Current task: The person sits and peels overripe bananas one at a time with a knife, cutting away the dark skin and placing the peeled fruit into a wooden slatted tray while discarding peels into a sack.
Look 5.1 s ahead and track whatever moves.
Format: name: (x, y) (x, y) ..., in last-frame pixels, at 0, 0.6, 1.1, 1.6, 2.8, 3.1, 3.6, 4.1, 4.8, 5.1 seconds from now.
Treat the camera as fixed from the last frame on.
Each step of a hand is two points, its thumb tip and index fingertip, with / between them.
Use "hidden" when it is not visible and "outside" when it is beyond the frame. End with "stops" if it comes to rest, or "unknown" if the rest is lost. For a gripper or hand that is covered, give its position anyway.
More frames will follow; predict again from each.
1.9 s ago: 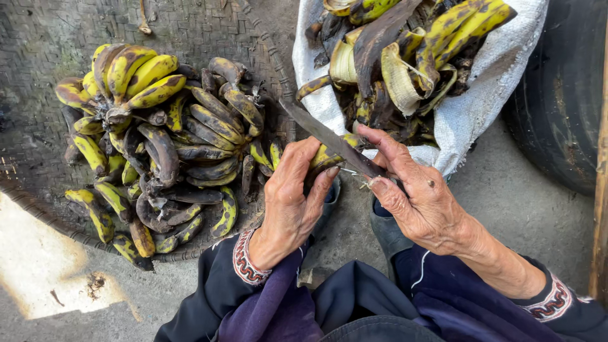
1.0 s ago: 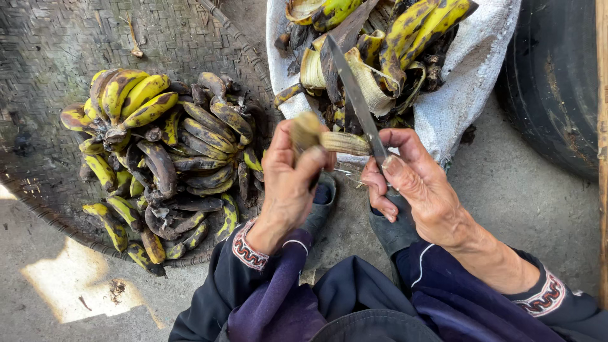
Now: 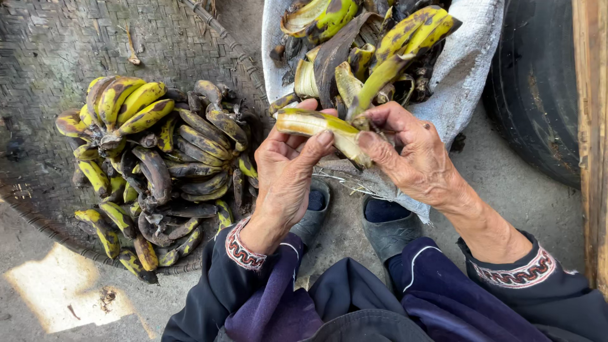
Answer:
knife with dark handle: (439, 115) (399, 95) (333, 138) (436, 94) (321, 179) (314, 188) (310, 188) (307, 172) (338, 163) (326, 145)
yellow-green spotted banana: (321, 129) (327, 143) (332, 157) (325, 144) (257, 145) (260, 148) (286, 164) (314, 181) (317, 177) (314, 183)
yellow-green banana peel: hidden hidden hidden (368, 126) (374, 69) stops
left hand: (326, 137)/(314, 103) (343, 160)/(309, 107) (355, 174)/(330, 115) (335, 160)/(305, 101) (204, 119)/(222, 115) (206, 123)/(222, 119) (236, 126)/(253, 124) (274, 136)/(296, 141) (319, 159)/(310, 128) (309, 156)/(307, 128)
right hand: (364, 142)/(363, 126) (368, 139)/(371, 127) (353, 154)/(359, 136) (391, 130)/(389, 117) (360, 211)/(343, 180) (348, 212)/(330, 183) (337, 208)/(329, 178) (340, 195)/(336, 167) (358, 183)/(351, 148) (341, 188)/(346, 147)

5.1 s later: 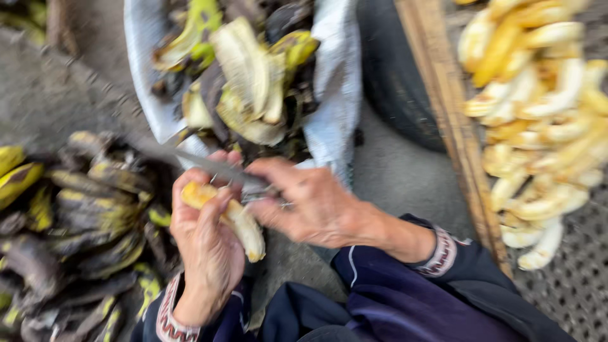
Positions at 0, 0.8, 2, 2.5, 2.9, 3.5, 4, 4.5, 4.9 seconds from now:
knife with dark handle: (233, 174) hidden (296, 190) (273, 185) (228, 225) (215, 220) (221, 192) (253, 170) (296, 152)
small brown and yellow banana: (151, 244) (151, 244) (151, 244) (124, 268) (124, 253) (207, 214) (222, 211) (242, 202) (218, 185)
left hand: (218, 189)/(210, 161) (143, 219)/(121, 203) (122, 205)/(87, 192) (135, 268)/(109, 265) (117, 258)/(95, 247) (223, 223)/(213, 197) (250, 209)/(221, 196) (258, 205)/(236, 186) (238, 192)/(219, 162)

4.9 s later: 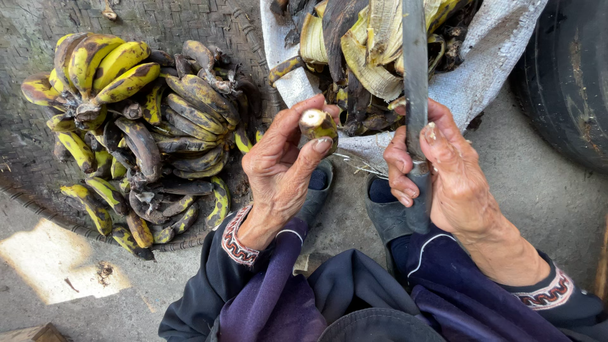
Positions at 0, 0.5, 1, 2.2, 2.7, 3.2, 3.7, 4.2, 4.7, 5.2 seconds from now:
knife with dark handle: (416, 114) (377, 132) (373, 140) (388, 122) (330, 140) (378, 176) (332, 142) (358, 136) (360, 151) (361, 125)
small brown and yellow banana: (319, 128) (297, 92) (298, 96) (291, 111) (315, 125) (325, 134) (337, 135) (346, 151) (356, 148) (343, 134)
left hand: (333, 141)/(322, 102) (290, 98)/(288, 55) (299, 106)/(289, 63) (255, 91)/(270, 50) (296, 110)/(313, 72) (305, 113)/(327, 82) (327, 144)/(340, 89) (338, 145)/(355, 100) (351, 154)/(358, 111) (330, 135)/(333, 90)
right hand: (425, 133)/(395, 110) (410, 177)/(392, 133) (411, 192)/(389, 147) (380, 171)/(374, 138) (355, 173)/(355, 146) (359, 170)/(358, 153) (356, 167)/(357, 140) (368, 161)/(375, 151) (361, 150)/(375, 139) (359, 169)/(369, 141)

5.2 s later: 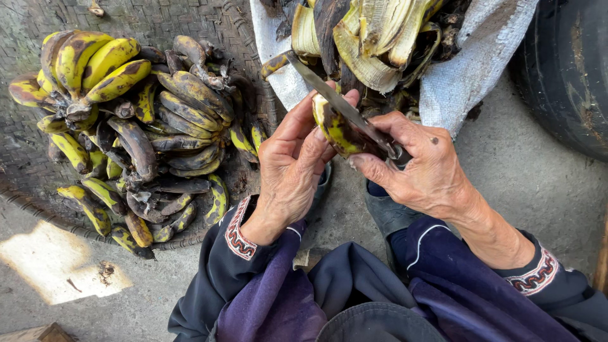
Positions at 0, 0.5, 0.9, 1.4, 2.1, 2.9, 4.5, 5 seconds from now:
knife with dark handle: (356, 119) (382, 86) (422, 86) (543, 47) (336, 150) (316, 168) (399, 152) (344, 146)
small brown and yellow banana: (337, 128) (349, 142) (340, 143) (314, 111) (264, 115) (289, 142) (435, 176) hidden
brown and yellow banana peel: hidden hidden (366, 114) (449, 31) (385, 13) stops
left hand: (324, 130)/(326, 83) (349, 157)/(348, 104) (346, 144)/(328, 85) (295, 109)/(286, 58) (194, 90)/(223, 70) (234, 97)/(262, 99) (414, 151)/(472, 143) (225, 155)/(208, 131)
right hand: (355, 164)/(365, 134) (371, 149)/(370, 130) (382, 138)/(375, 126) (478, 61)/(476, 55) (382, 178)/(362, 147) (356, 186)/(343, 161) (419, 208)/(441, 177) unknown

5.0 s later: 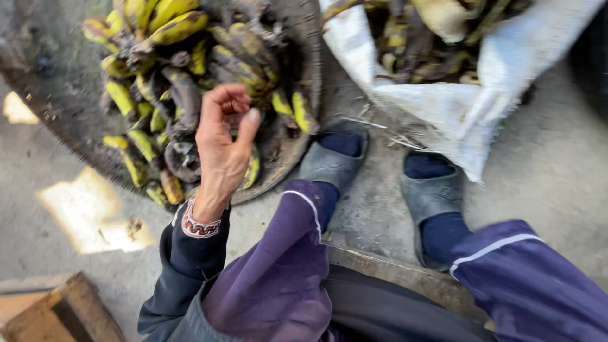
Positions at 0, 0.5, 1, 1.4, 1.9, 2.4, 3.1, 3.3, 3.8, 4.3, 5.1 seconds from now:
knife with dark handle: (397, 110) (347, 105) (308, 101) (295, 98) (298, 125) (212, 130) (271, 91) (272, 92) (309, 67) (365, 30) (395, 41)
slender blackened banana: (216, 147) (216, 147) (216, 147) (216, 147) hidden hidden (234, 128) (253, 127) (259, 117) (322, 73) (339, 92)
plump dark brown banana: (188, 98) (188, 98) (188, 98) (181, 88) (112, 123) (184, 152) (199, 148) stops
thin curved mottled banana: hidden (247, 118) (271, 134) (264, 143) stops
dark banana bunch stalk: hidden hidden hidden hidden (169, 140) (234, 154) (260, 106) (260, 105) outside outside outside
left hand: (265, 118)/(251, 92) (260, 133)/(241, 110) (283, 148)/(278, 139) (208, 106)/(168, 80) (149, 151)/(120, 134) (191, 181)/(174, 146) (250, 148)/(201, 111) (272, 136)/(255, 110) (249, 131)/(231, 117) (317, 96)/(291, 75) (321, 110)/(305, 81)

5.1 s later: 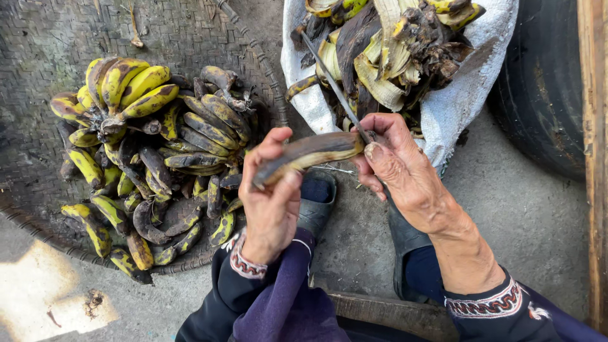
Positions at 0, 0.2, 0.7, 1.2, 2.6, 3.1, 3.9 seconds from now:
knife with dark handle: (351, 114) (326, 145) (406, 98) (334, 113) (357, 111) (397, 105) (329, 120)
slender blackened banana: (309, 154) (289, 147) (316, 184) (333, 166) (311, 143) (294, 150) (260, 144)
left hand: (295, 173)/(278, 148) (265, 147)/(281, 121) (308, 175)/(331, 155) (342, 176)/(332, 143) (319, 159)/(310, 126) (293, 144)/(301, 112) (238, 136)/(248, 88)
right hand: (373, 151)/(359, 132) (353, 165)/(337, 153) (436, 104)/(449, 84) (352, 164)/(358, 135) (329, 155)/(329, 137) (350, 143)/(353, 137) (314, 175)/(309, 159)

